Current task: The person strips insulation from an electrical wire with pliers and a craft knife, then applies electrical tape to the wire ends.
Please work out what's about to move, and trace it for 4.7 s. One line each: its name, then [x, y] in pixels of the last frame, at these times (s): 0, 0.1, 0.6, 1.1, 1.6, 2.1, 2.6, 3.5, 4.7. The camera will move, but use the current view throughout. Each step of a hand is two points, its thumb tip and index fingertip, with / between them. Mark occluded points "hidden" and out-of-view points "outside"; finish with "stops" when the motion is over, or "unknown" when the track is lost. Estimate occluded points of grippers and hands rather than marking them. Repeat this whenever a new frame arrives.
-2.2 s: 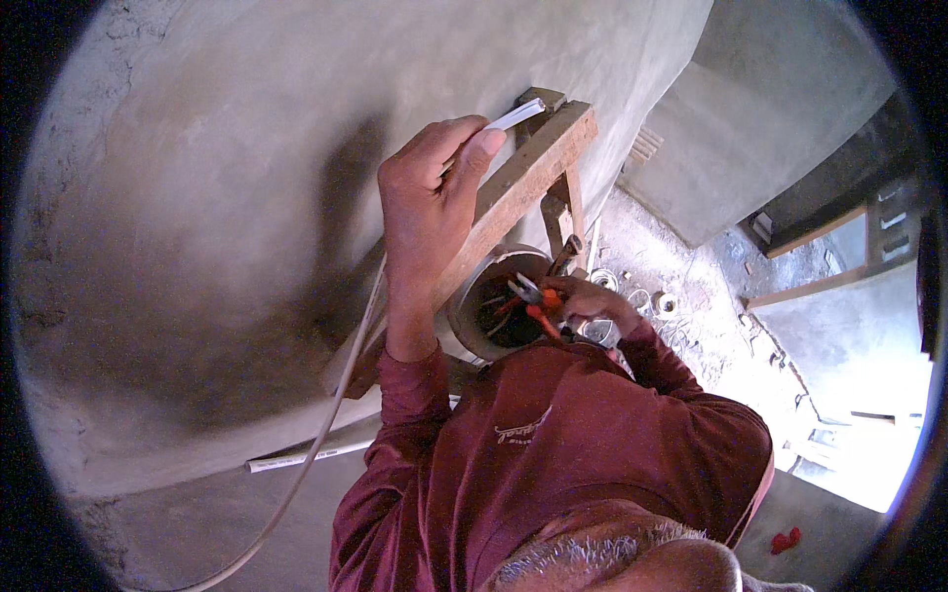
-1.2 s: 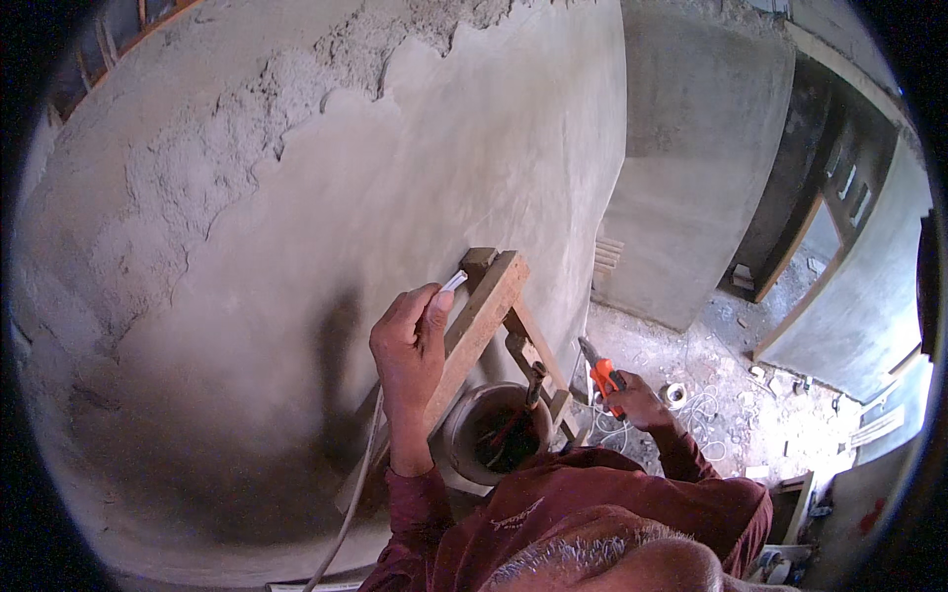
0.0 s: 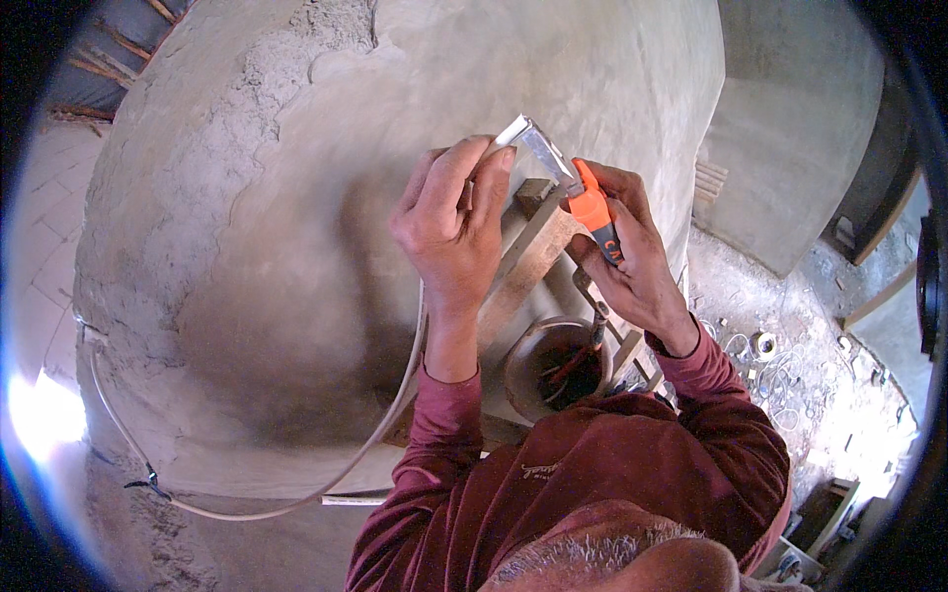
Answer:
white electrical cable: [378, 429] [377, 427] [381, 426] [380, 426] [376, 428] [368, 423] [362, 420] [376, 402] [381, 403]
orange-handled pliers: [584, 200] [582, 198] [571, 202] [565, 209] [567, 204] [546, 242] [527, 238] [620, 193] [579, 168]
left hand: [499, 153]/[487, 140] [500, 152]/[488, 139] [492, 155]/[479, 146] [494, 160]/[483, 165] [471, 141]/[487, 171] [458, 157]/[479, 185] [472, 139]/[469, 131] [452, 136]/[456, 146] [549, 179]/[534, 182]
right hand: [578, 238]/[570, 195] [578, 236]/[571, 190] [569, 240]/[568, 192] [566, 246]/[553, 206] [587, 235]/[570, 191] [558, 299]/[543, 270] [543, 300]/[534, 270] [617, 261]/[618, 234] [563, 208]/[566, 176]

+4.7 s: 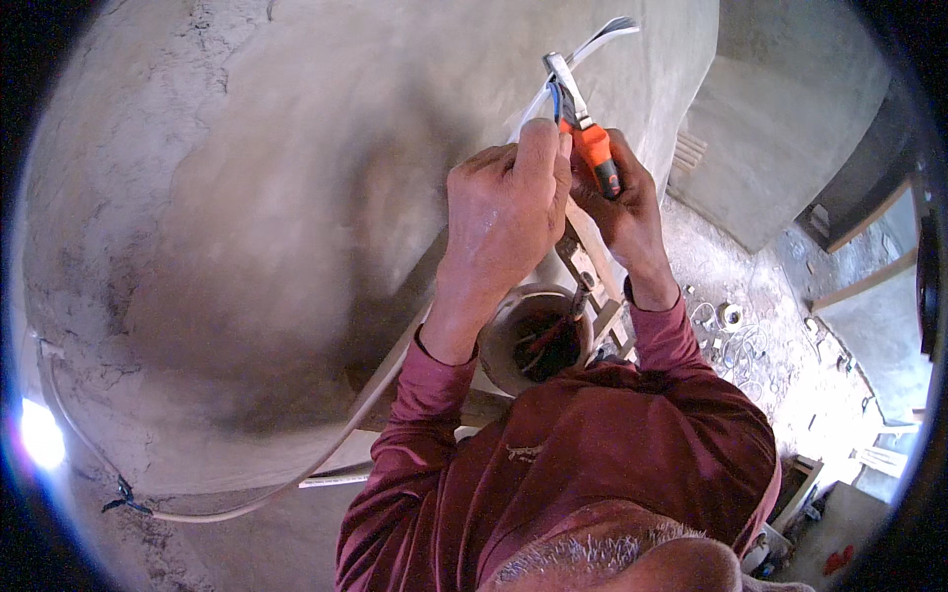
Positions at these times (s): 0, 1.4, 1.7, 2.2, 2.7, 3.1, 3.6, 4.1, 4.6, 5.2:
white electrical cable: [367, 404] [364, 391] [365, 384] [374, 387] [370, 377] [363, 372] [354, 368] [342, 350] [351, 349] [339, 345]
orange-handled pliers: [587, 136] [568, 136] [593, 155] [533, 144] [626, 125] [593, 152] [568, 147] [591, 156] [583, 156] [589, 176]
left hand: [560, 147]/[544, 150] [496, 103]/[483, 119] [474, 95]/[492, 121] [524, 106]/[513, 140] [503, 105]/[509, 136] [523, 111]/[506, 131] [530, 128]/[509, 138] [554, 157]/[536, 161] [533, 138]/[528, 149] [545, 147]/[537, 159]
right hand: [565, 178]/[571, 143] [581, 186]/[571, 141] [609, 167]/[577, 169] [539, 203]/[579, 138] [596, 178]/[594, 150] [620, 224]/[579, 168] [591, 209]/[562, 162] [596, 206]/[588, 169] [580, 186]/[578, 144] [569, 206]/[568, 188]

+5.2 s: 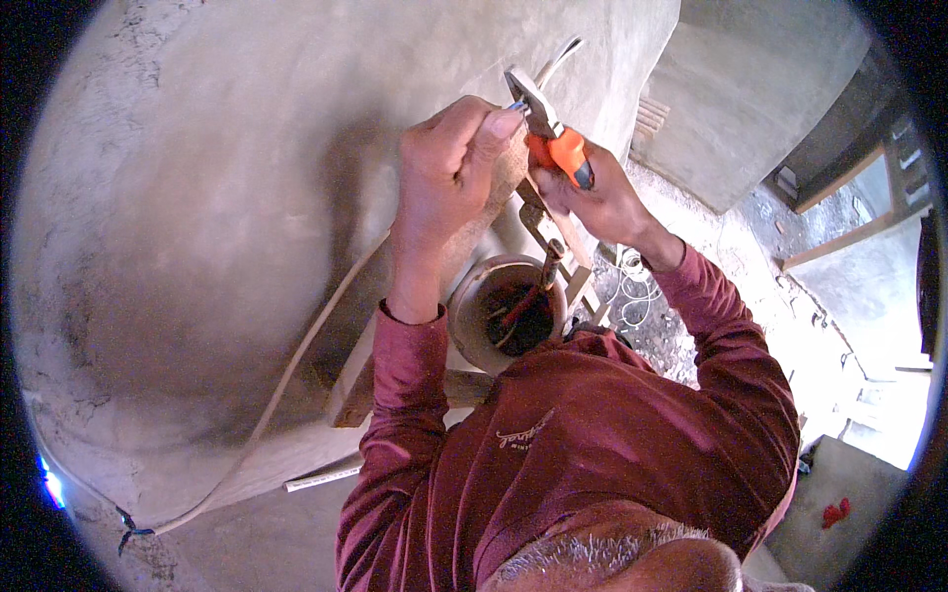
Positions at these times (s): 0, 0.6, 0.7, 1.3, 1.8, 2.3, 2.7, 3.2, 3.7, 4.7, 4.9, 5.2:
white electrical cable: [302, 349] [300, 342] [300, 342] [300, 324] [345, 339] [353, 409] [357, 386] [380, 396] [342, 357] [388, 396] [381, 340] [384, 357]
orange-handled pliers: [555, 142] [575, 150] [575, 151] [585, 159] [588, 156] [643, 203] [661, 206] [685, 127] [589, 108] [666, 46] [672, 43] [697, 35]
left hand: [508, 113]/[499, 126] [504, 102]/[493, 119] [506, 105]/[494, 120] [515, 142]/[501, 137] [576, 177]/[560, 175] [545, 97]/[600, 129] [589, 144]/[598, 132] [575, 79]/[578, 90] [569, 133]/[563, 109] [617, 99]/[607, 111] [622, 90]/[620, 105] [623, 77]/[623, 94]
right hand: [536, 175]/[533, 156] [584, 204]/[573, 165] [585, 212]/[569, 176] [578, 200]/[584, 169] [592, 180]/[596, 161] [633, 224]/[647, 211] [655, 225]/[644, 207] [663, 163]/[656, 142] [606, 133]/[609, 106] [641, 74]/[632, 53] [651, 72]/[629, 44] [672, 64]/[649, 49]

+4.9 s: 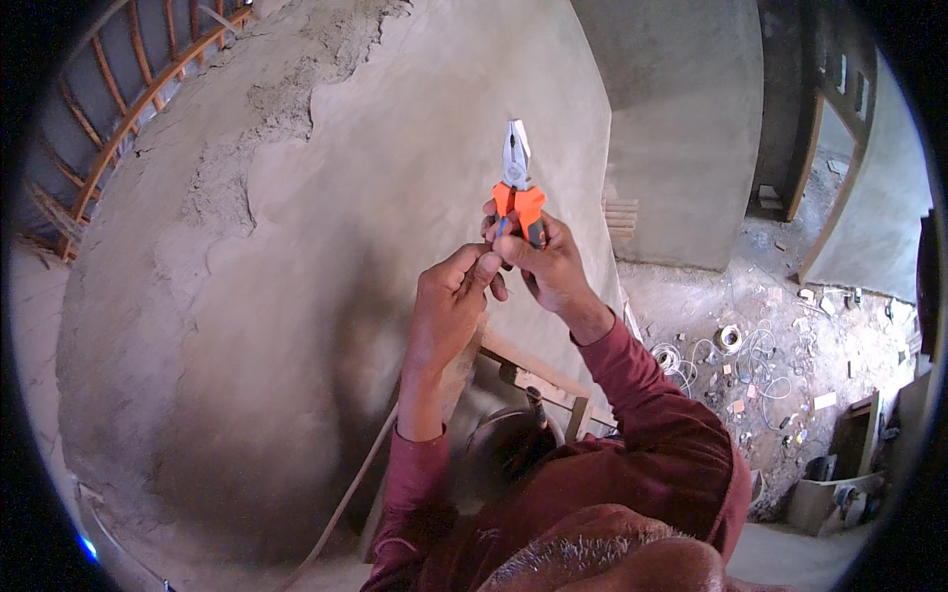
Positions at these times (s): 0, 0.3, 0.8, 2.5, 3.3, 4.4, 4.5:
white electrical cable: [360, 474] [362, 484] [355, 482] [341, 500] [342, 493] [338, 461] [338, 461]
orange-handled pliers: [518, 197] [532, 178] [525, 184] [500, 260] [498, 248] [484, 249] [480, 246]
left hand: [496, 256]/[505, 266] [491, 247]/[500, 257] [496, 257]/[497, 272] [438, 240]/[443, 252] [457, 244]/[459, 254] [489, 272]/[451, 256] [490, 265]/[447, 252]
right hand: [504, 235]/[491, 214] [515, 221]/[506, 211] [511, 236]/[505, 221] [503, 298]/[487, 280] [496, 287]/[505, 266] [487, 281]/[487, 260] [484, 281]/[482, 262]

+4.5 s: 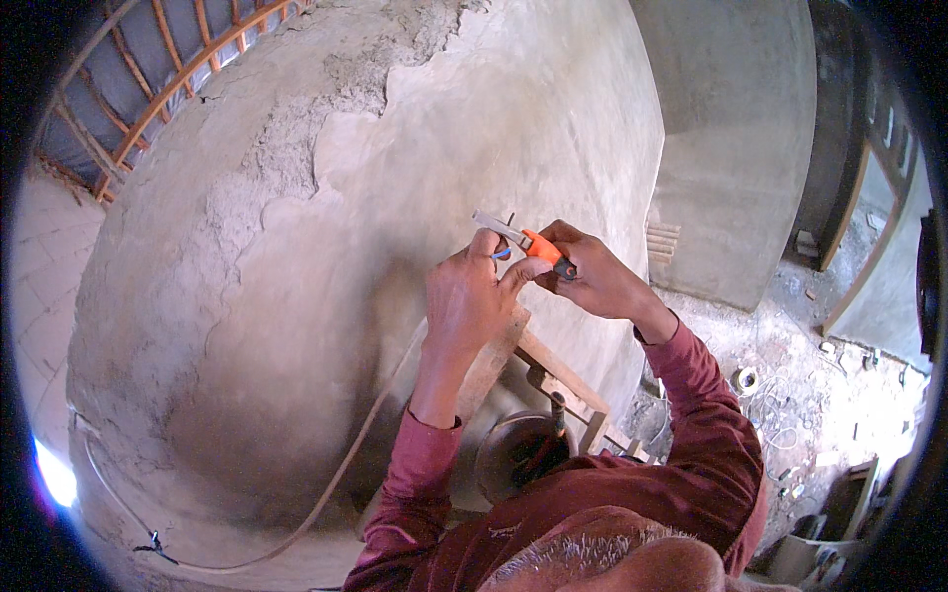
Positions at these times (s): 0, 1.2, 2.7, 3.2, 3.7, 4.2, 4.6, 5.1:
white electrical cable: [360, 437] [342, 465] [354, 473] [354, 470] [347, 470] [362, 477] [340, 461] [362, 477]
orange-handled pliers: [536, 246] [565, 220] [535, 248] [535, 261] [570, 207] [549, 219] [553, 203] [544, 261]
left hand: [545, 266]/[504, 246] [519, 262]/[486, 280] [545, 269]/[500, 264] [531, 268]/[497, 282] [514, 261]/[484, 278] [511, 267]/[491, 261] [517, 263]/[504, 262] [495, 250]/[496, 259]
right hand: [536, 281]/[536, 262] [547, 253]/[544, 241] [528, 284]/[534, 258] [532, 297]/[535, 282] [539, 241]/[541, 230] [525, 252]/[523, 239] [537, 242]/[529, 224] [546, 302]/[528, 270]

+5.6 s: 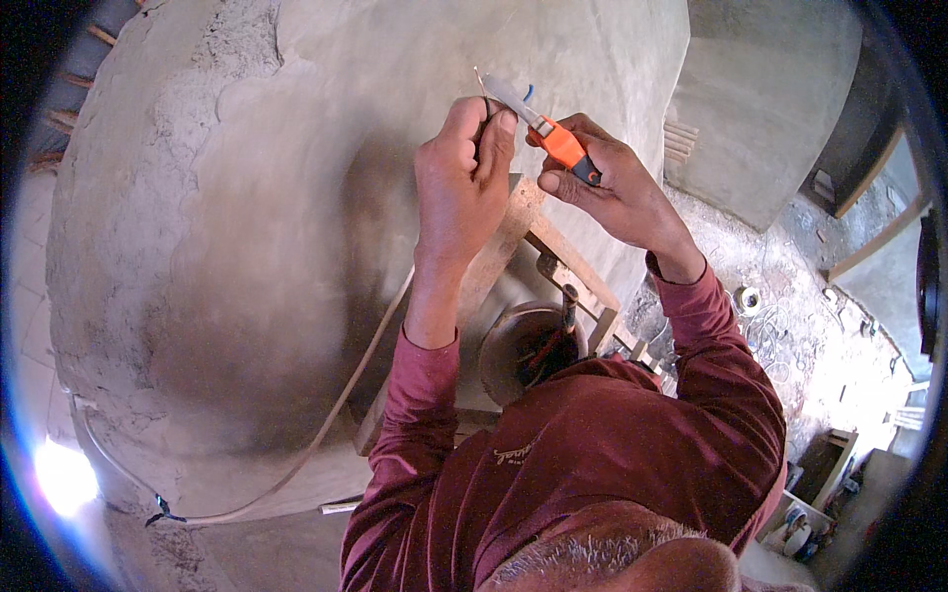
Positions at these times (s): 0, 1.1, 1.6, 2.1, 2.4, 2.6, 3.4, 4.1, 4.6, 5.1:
white electrical cable: [344, 395] [327, 391] [338, 396] [345, 436] [327, 422] [331, 452] outside [331, 16] outside outside
orange-handled pliers: [554, 138] [590, 151] hidden hidden hidden hidden hidden hidden hidden hidden
left hand: [512, 117]/[499, 125] [508, 134]/[488, 128] [486, 152]/[501, 143] [412, 149]/[423, 138] [457, 147]/[455, 151] [441, 138]/[431, 137] [178, 73]/[190, 31] [282, 14]/[277, 12] [261, 3]/outside unknown
right hand: [541, 181]/[544, 155] [577, 186]/[577, 169] [551, 367]/[546, 360] [515, 308]/[498, 301] [475, 131]/[457, 133] [445, 95]/[438, 116] outside outside outside unknown

